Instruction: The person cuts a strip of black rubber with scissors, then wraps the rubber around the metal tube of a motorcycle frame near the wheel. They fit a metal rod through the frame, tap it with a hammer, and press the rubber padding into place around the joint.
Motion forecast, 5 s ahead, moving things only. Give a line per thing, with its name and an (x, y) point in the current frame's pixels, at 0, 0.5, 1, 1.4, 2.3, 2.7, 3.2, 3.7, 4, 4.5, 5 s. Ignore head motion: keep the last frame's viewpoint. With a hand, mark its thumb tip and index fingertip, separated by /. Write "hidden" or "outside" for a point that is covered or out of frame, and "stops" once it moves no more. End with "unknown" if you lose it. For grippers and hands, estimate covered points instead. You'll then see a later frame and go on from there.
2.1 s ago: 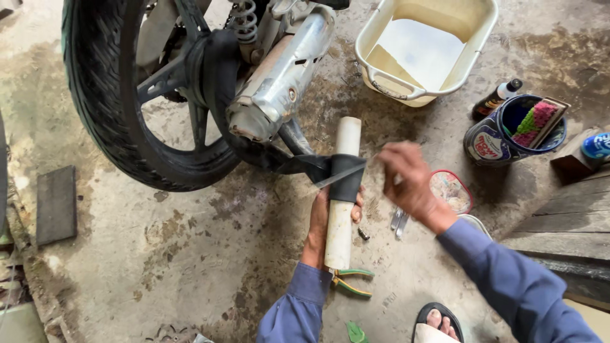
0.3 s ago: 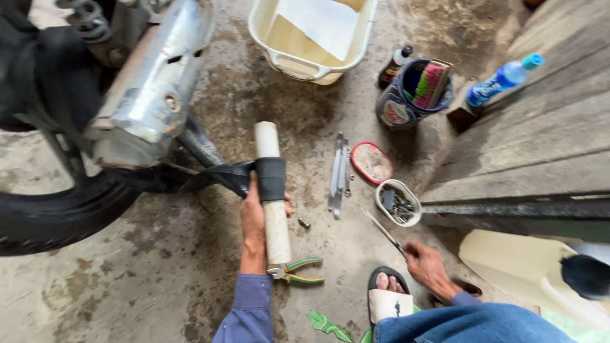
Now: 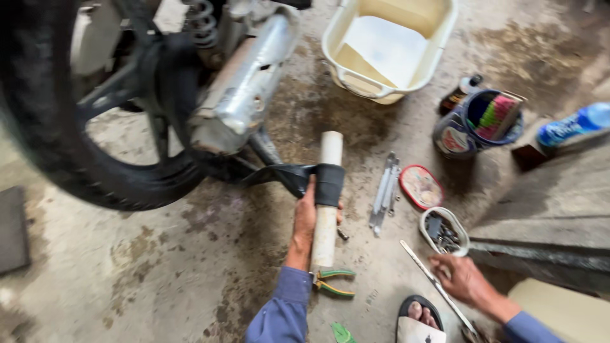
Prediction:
white PVC pipe: (327, 200) (311, 176) (262, 221) (262, 230) (222, 223) (204, 228) (205, 219) (220, 212) (217, 204) (205, 208) (210, 216)
black rubber inner tube: (328, 185) (315, 162) (265, 213) (266, 211) (223, 210) (207, 215) (208, 205) (221, 205) (217, 196) (207, 194) (216, 198)
hacksaw blade: (434, 281) (387, 266) stops
metal T-handle press with brake disc base: outside outside outside outside outside outside outside outside outside (211, 318) (243, 263)
old electric iron with cord: hidden hidden hidden hidden hidden (227, 336) (231, 333) (230, 333) (229, 334) (249, 316) (270, 278)
left hand: (309, 176)/(335, 194) (296, 152)/(324, 169) (243, 206)/(283, 236) (238, 205)/(279, 231) (192, 206)/(237, 217) (171, 210)/(220, 219) (176, 199)/(226, 217) (188, 200)/(232, 212) (183, 190)/(229, 195) (173, 187)/(220, 192) (186, 190)/(227, 203)
right hand: (433, 268)/(426, 255) (346, 249)/(334, 243) outside outside (187, 339)/(170, 328) (207, 271)/(195, 258) (217, 239)/(214, 225) (218, 305)/(197, 304) (224, 294)/(197, 308) (239, 280)/(211, 278) (270, 229)/(253, 231)

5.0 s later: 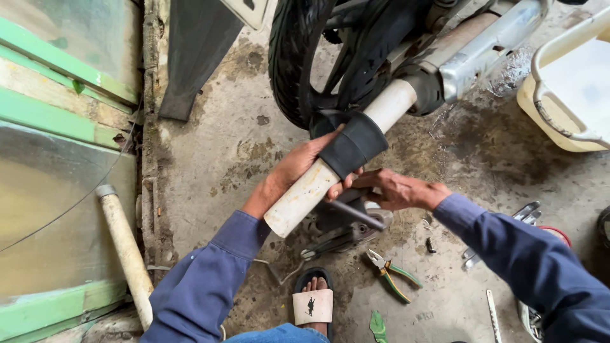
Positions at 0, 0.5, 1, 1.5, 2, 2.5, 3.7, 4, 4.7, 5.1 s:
white PVC pipe: (340, 158) (352, 148) (341, 130) (330, 135) (332, 131) (339, 131) (343, 140) (341, 136) (329, 138) (338, 151)
black rubber inner tube: (354, 146) (364, 135) (353, 119) (339, 126) (340, 123) (347, 125) (352, 132) (349, 129) (337, 132) (345, 145)
metal T-handle press with brake disc base: (343, 212) (382, 190) (387, 184) (387, 184) (387, 184) (387, 184) (387, 184) (389, 184) (389, 183) (397, 186)
old electric iron with cord: (341, 238) (396, 219) (394, 220) (394, 220) (394, 220) (393, 223) (314, 227) stops
green and yellow pliers: (391, 273) (391, 273) (391, 273) (435, 328) (437, 321) stops
left hand: (335, 126)/(360, 155) (346, 121)/(372, 160) (333, 112)/(359, 147) (321, 119)/(349, 151) (322, 118)/(349, 147) (329, 118)/(355, 149) (334, 123)/(361, 155) (332, 122)/(357, 152) (320, 124)/(345, 153) (322, 132)/(354, 167)
right hand: (366, 199)/(350, 192) (420, 174)/(393, 167) (414, 275)/(409, 247) (424, 297)/(426, 287) (427, 260)/(436, 246) (388, 222)/(385, 233) (358, 218)/(375, 219) (366, 196)/(422, 191) (386, 173)/(425, 162) (390, 200)/(431, 160)

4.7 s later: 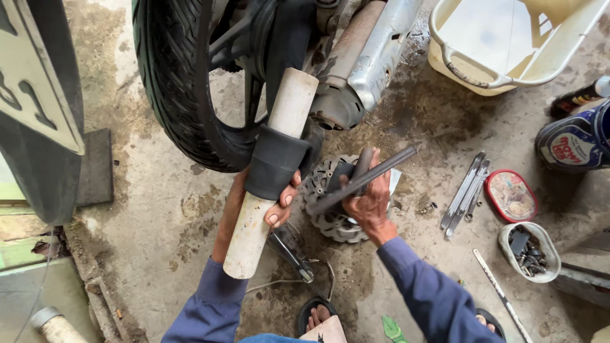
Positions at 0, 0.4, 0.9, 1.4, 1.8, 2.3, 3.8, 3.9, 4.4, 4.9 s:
white PVC pipe: (271, 173) (285, 189) (304, 191) (349, 204) (351, 213) (324, 240) (337, 235) (338, 243) (340, 262) (311, 245)
black rubber inner tube: (276, 164) (290, 178) (302, 181) (372, 164) (379, 198) (345, 239) (358, 210) (359, 213) (360, 206) (364, 205)
metal T-handle press with brake disc base: (349, 193) (357, 193) (364, 187) stops
left hand: (256, 162)/(293, 182) (261, 171)/(307, 195) (276, 171)/(329, 199) (316, 129)/(351, 179) (322, 179)/(323, 170) (303, 228)/(302, 216) (334, 205)/(344, 228) (338, 214)/(345, 236) (328, 224)/(343, 238) (319, 231)/(318, 235)
right hand: (343, 177)/(374, 152) (357, 202)/(379, 149) (348, 171)/(333, 134) (429, 95)/(416, 79) (474, 159)/(451, 151) (414, 224)/(399, 197) (396, 196)/(390, 188) (397, 198)/(389, 189) (406, 191)/(396, 183) (402, 190)/(393, 179)

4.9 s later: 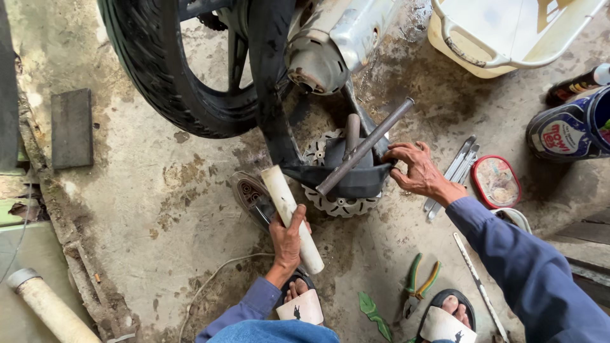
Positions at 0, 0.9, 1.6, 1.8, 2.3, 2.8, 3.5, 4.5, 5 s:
white PVC pipe: (292, 219) (365, 253) (489, 302) (514, 304) (534, 321) stops
brown rag: hidden hidden outside outside outside outside (484, 268) outside outside
left hand: (302, 207)/(301, 211) (369, 277)/(372, 242) (449, 184)/(485, 211) (420, 184)/(473, 201) (446, 213)/(468, 239) (488, 230)/(522, 267) (469, 245)/(492, 253) (440, 236)/(438, 226) (443, 231)/(437, 223)
right hand: (389, 171)/(381, 160) (381, 295)/(375, 263) (482, 328)/(509, 319) (500, 305)/(504, 289) outside outside (491, 228)/(484, 217) (501, 314)/(509, 298) (484, 209)/(491, 220)

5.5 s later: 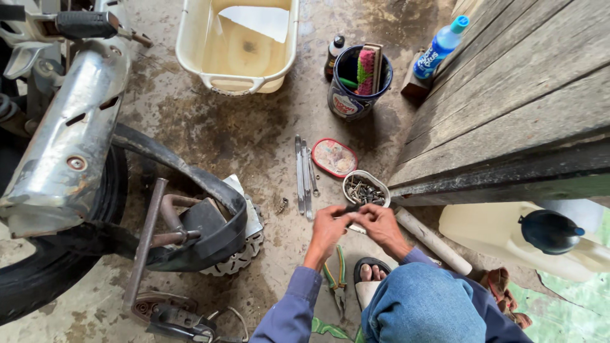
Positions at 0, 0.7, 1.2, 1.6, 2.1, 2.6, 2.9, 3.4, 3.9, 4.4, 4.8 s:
small black rubber patch: (352, 210) (331, 197) (366, 157) (378, 149) (391, 144) (406, 152) (397, 158) (452, 300) hidden hidden hidden
left hand: (353, 210)/(352, 207) (334, 199)/(332, 197) (365, 160)/(366, 160) (375, 153)/(375, 152) (384, 149)/(386, 145) (404, 157)/(401, 156) (398, 165)/(398, 168) (445, 291)/(435, 295) unknown
right hand: (344, 209)/(349, 211) (348, 179)/(352, 177) (441, 244)/(440, 233) outside outside outside outside outside outside outside outside

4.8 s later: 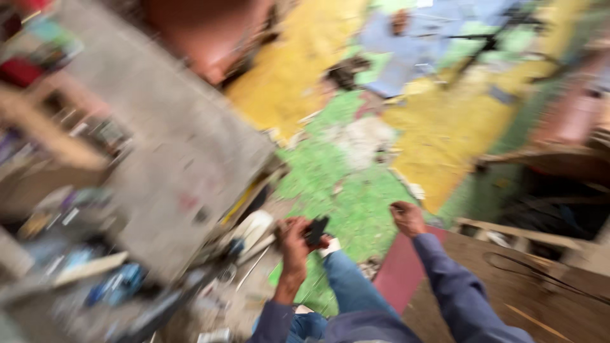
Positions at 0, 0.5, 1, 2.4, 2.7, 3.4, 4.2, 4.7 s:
small black rubber patch: (317, 230) (346, 199) (384, 167) (464, 149) (453, 149) (510, 110) (541, 134) (551, 169)
black-handled scissors: hidden hidden hidden hidden hidden (496, 125) (518, 130) (525, 151)
cream power strip: hidden outside outside outside outside outside outside (410, 182)
left hand: (299, 221)/(315, 223) (333, 180)/(347, 190) (372, 150)/(382, 165) (463, 135)/(464, 149) (454, 143)/(452, 148) (512, 104)/(508, 110) (547, 128)/(538, 136) (557, 166)/(547, 169)
right hand: (382, 197)/(383, 195) (482, 163)/(481, 168) outside/(603, 160) unknown

